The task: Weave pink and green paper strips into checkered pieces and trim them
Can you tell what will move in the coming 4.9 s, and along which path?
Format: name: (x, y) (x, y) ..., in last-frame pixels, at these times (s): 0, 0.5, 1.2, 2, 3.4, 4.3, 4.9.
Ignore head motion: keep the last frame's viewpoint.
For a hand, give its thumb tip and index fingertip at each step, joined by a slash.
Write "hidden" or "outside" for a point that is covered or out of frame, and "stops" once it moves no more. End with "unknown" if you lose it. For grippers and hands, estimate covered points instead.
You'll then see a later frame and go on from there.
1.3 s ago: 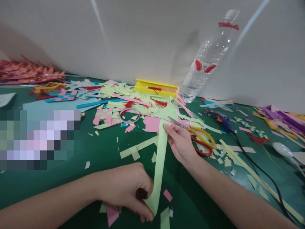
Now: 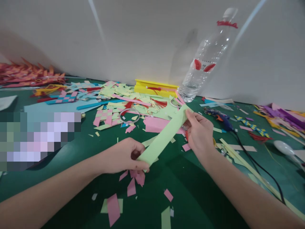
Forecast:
light green paper strip: (163, 138) (165, 135) (159, 124) (150, 130) (168, 118) (135, 189) (142, 160)
light green paper strip: (163, 138) (165, 134) (159, 124) (151, 129) (169, 116) hidden hidden
pink and green paper scraps: (129, 191) (129, 191) (129, 191) (129, 191) (135, 145) (126, 133) (126, 133)
left hand: (153, 172)/(135, 166) (154, 170)/(144, 169) (154, 162)/(147, 163) (123, 128)/(124, 121) (140, 165)/(151, 146) (147, 174)/(157, 161) (139, 169)/(147, 162)
right hand: (186, 110)/(186, 117) (190, 104)/(187, 107) (156, 132)/(154, 139) (178, 134)/(180, 136) (192, 123)/(193, 125) (178, 136)/(178, 128) (191, 137)/(196, 137)

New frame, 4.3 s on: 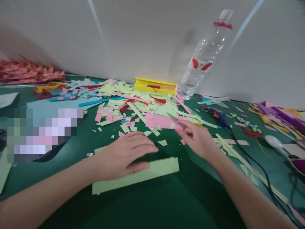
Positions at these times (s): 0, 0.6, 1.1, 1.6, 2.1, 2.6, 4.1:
light green paper strip: (138, 176) (143, 152) (135, 148) (129, 145) (134, 146) (136, 147) (137, 146)
red and yellow scissors: (183, 126) (189, 129) (191, 119) (186, 141) (178, 143) (177, 146) (174, 145)
left hand: (148, 163)/(158, 152) (141, 160)/(148, 154) (148, 168)/(159, 156) (143, 155)/(155, 149) (144, 156)/(153, 138) (145, 159)/(154, 139) (136, 142)/(157, 136)
right hand: (177, 130)/(177, 123) (189, 132)/(194, 132) (190, 128)/(195, 116) (191, 147)/(183, 134) (185, 149)/(177, 136) (184, 154)/(175, 139) (181, 151)/(173, 137)

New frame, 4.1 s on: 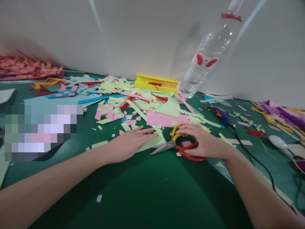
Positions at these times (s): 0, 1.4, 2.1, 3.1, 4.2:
red and yellow scissors: (176, 144) (172, 147) (167, 149) (171, 149) (158, 156)
left hand: (137, 141)/(158, 136) (138, 137)/(153, 140) (140, 138)/(153, 142) (145, 135)/(158, 132) (144, 141)/(156, 144)
right hand: (184, 151)/(175, 136) (179, 156)/(171, 140) (174, 157)/(167, 142) (180, 158)/(171, 143) (164, 167)/(158, 149)

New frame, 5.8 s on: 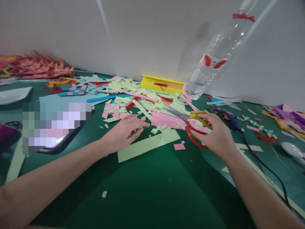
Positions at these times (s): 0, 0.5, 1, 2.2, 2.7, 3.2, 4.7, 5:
light green paper strip: (149, 144) (152, 138) (149, 135) (153, 145) (156, 144) (157, 136) (158, 147) (158, 146)
left hand: (143, 129)/(150, 127) (148, 145)/(149, 138) (141, 138)/(146, 138) (150, 148)/(154, 137) (151, 148)/(157, 136) (150, 139)/(154, 135) (154, 146)/(156, 143) (153, 146)/(152, 149)
right hand: (191, 129)/(196, 117) (191, 128)/(199, 115) (187, 129)/(184, 123) (175, 144)/(169, 140) (175, 141)/(174, 137) (175, 147)/(171, 139) (171, 149)/(170, 145) (168, 147)/(168, 149)

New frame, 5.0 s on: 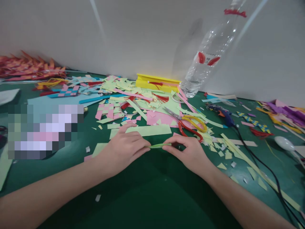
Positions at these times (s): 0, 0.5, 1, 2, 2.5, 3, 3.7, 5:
light green paper strip: (152, 146) (153, 148) (153, 149) (153, 148) (153, 150) (153, 150) (154, 157) (156, 159)
left hand: (148, 146)/(147, 149) (151, 147)/(147, 152) (150, 149)/(147, 153) (149, 146)/(145, 154) (149, 145)/(143, 156) (148, 147)/(144, 155) (149, 152)/(147, 159) (149, 156)/(148, 161)
right hand: (163, 147)/(163, 149) (164, 147)/(163, 151) (163, 147)/(165, 153) (163, 147)/(163, 152) (165, 147)/(164, 153) (163, 149)/(166, 155) (159, 160)/(158, 162) (161, 163)/(159, 162)

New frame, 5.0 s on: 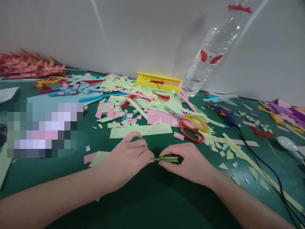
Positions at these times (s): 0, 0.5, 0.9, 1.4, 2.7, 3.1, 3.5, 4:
light green paper strip: (157, 159) (156, 158) (156, 157) (155, 146) (153, 143) (152, 139) (153, 138) (157, 151)
left hand: (149, 155)/(149, 161) (147, 154)/(148, 161) (148, 152)/(149, 159) (144, 141)/(145, 148) (148, 146)/(148, 139) (145, 141)/(142, 137) (144, 139)/(140, 137) (152, 151)/(152, 148)
right hand: (162, 163)/(160, 162) (159, 159)/(156, 163) (160, 157)/(158, 160) (169, 146)/(167, 149) (171, 146)/(170, 149) (176, 142)/(174, 144) (178, 141)/(175, 140) (165, 151)/(162, 150)

